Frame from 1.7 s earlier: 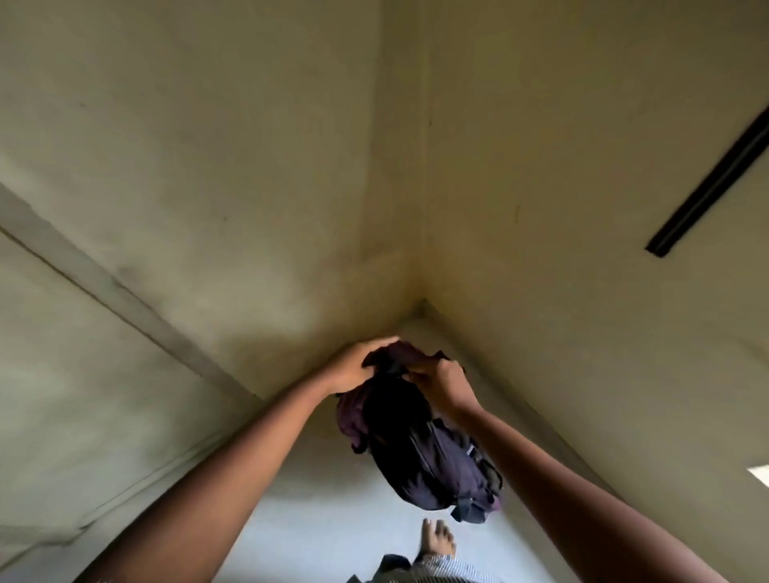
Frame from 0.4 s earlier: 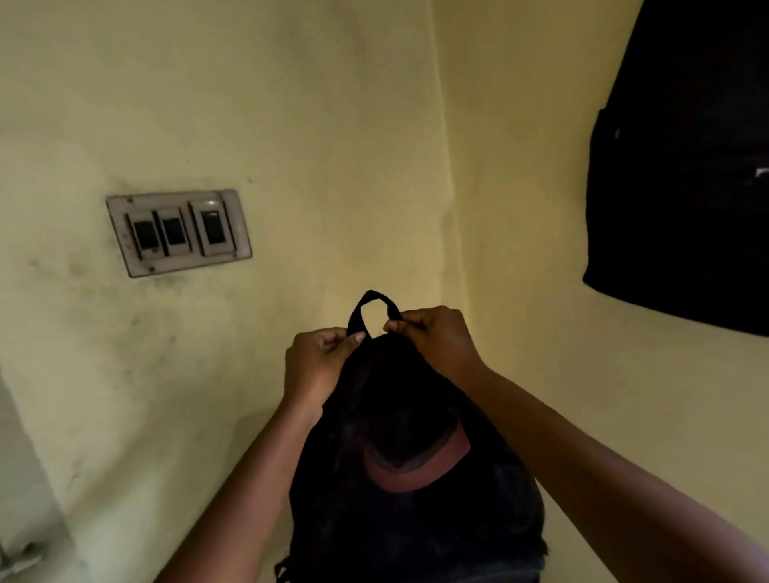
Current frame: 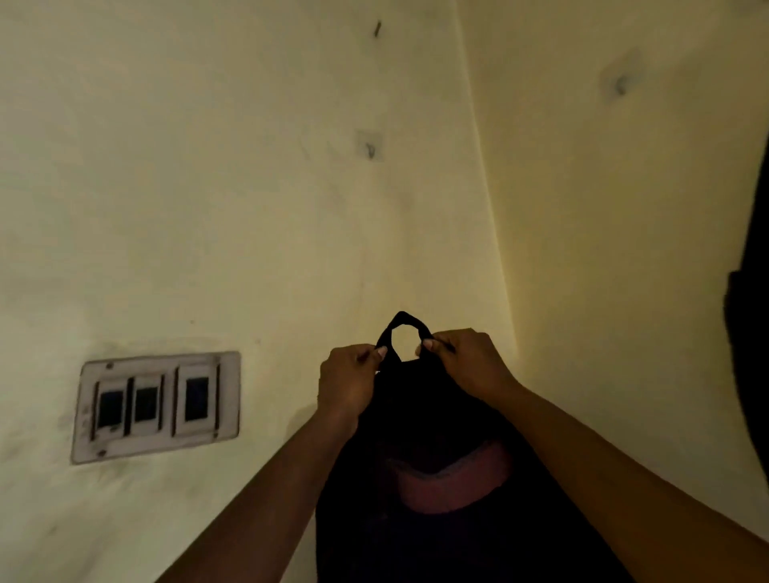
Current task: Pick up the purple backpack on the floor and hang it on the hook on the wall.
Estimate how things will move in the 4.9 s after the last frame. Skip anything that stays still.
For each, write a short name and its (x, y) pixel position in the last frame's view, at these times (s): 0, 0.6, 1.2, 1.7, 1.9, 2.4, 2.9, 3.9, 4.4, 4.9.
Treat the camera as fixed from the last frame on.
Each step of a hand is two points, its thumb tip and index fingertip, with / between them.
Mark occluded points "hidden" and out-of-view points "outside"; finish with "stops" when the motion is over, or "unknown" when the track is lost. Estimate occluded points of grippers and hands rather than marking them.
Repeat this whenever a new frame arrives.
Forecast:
dark purple backpack with maroon trim: (445, 511) (407, 312) (398, 260) (391, 277) (387, 280) (405, 336) (353, 388) stops
left hand: (382, 346)/(390, 357) (369, 211)/(366, 217) (353, 141)/(346, 155) (361, 165)/(353, 173) (360, 173)/(355, 177) (353, 185)/(355, 187) outside unknown
right hand: (425, 338)/(414, 349) (402, 215)/(400, 229) (390, 147)/(387, 164) (385, 170)/(386, 188) (385, 179)/(384, 178) (446, 199)/(436, 212) outside outside outside outside

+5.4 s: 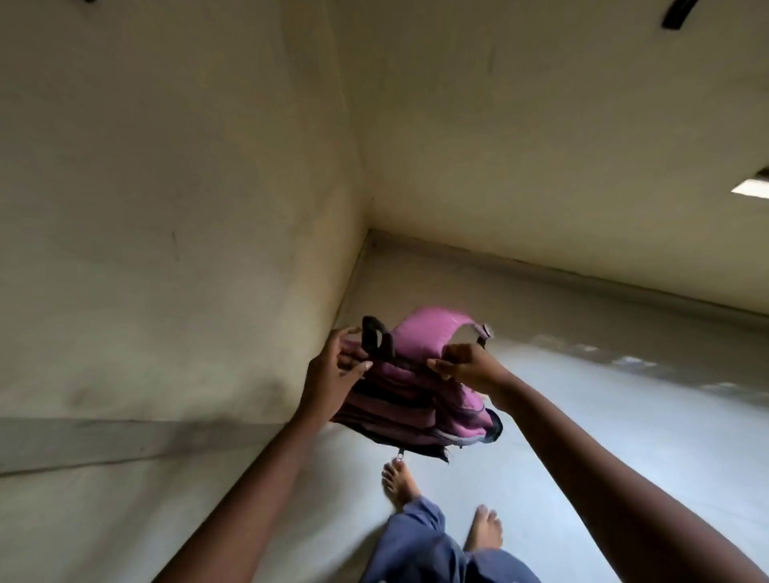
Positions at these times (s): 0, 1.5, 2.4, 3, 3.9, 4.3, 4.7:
pinkish purple backpack: (418, 391) (492, 326) outside hidden hidden hidden hidden
left hand: (364, 367)/(354, 331) (464, 22)/(483, 36) unknown
right hand: (427, 364)/(445, 375) (500, 87)/(502, 96) unknown

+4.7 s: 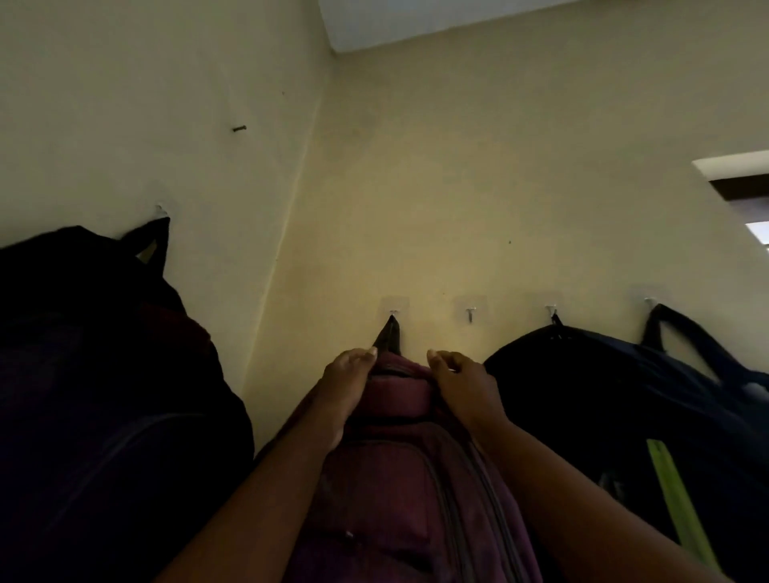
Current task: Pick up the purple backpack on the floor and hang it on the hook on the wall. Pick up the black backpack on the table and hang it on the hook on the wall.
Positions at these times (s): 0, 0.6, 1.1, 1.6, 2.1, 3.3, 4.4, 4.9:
pinkish purple backpack: (402, 487) (322, 473) stops
left hand: (377, 347)/(376, 351) outside unknown
right hand: (434, 349)/(433, 353) outside unknown

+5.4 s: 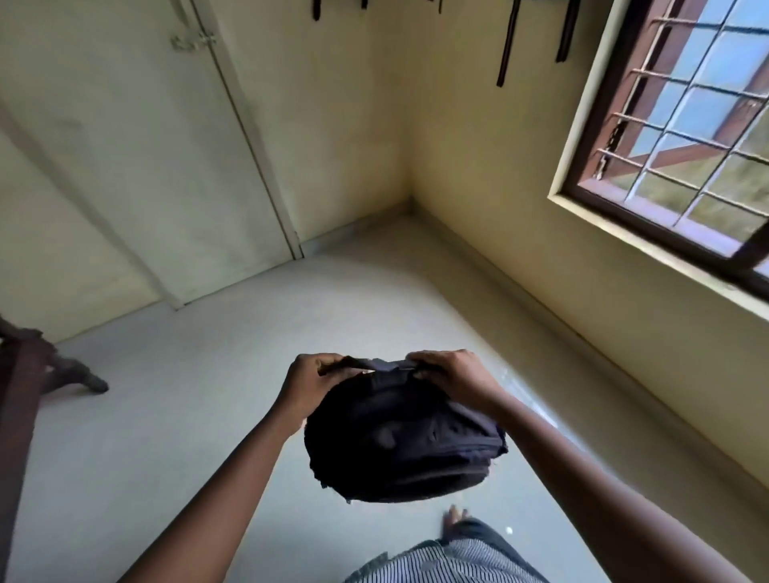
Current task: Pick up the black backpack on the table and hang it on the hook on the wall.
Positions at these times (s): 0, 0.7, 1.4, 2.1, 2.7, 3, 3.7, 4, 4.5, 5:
black RBK backpack: (402, 435) (370, 230) (389, 109) (423, 1) outside outside outside outside outside outside
left hand: (358, 365)/(362, 368) (371, 167)/(354, 179) (378, 42)/(377, 38) outside outside outside outside outside outside outside
right hand: (414, 366)/(406, 349) (378, 182)/(382, 190) (391, 43)/(391, 50) outside outside outside outside outside outside outside

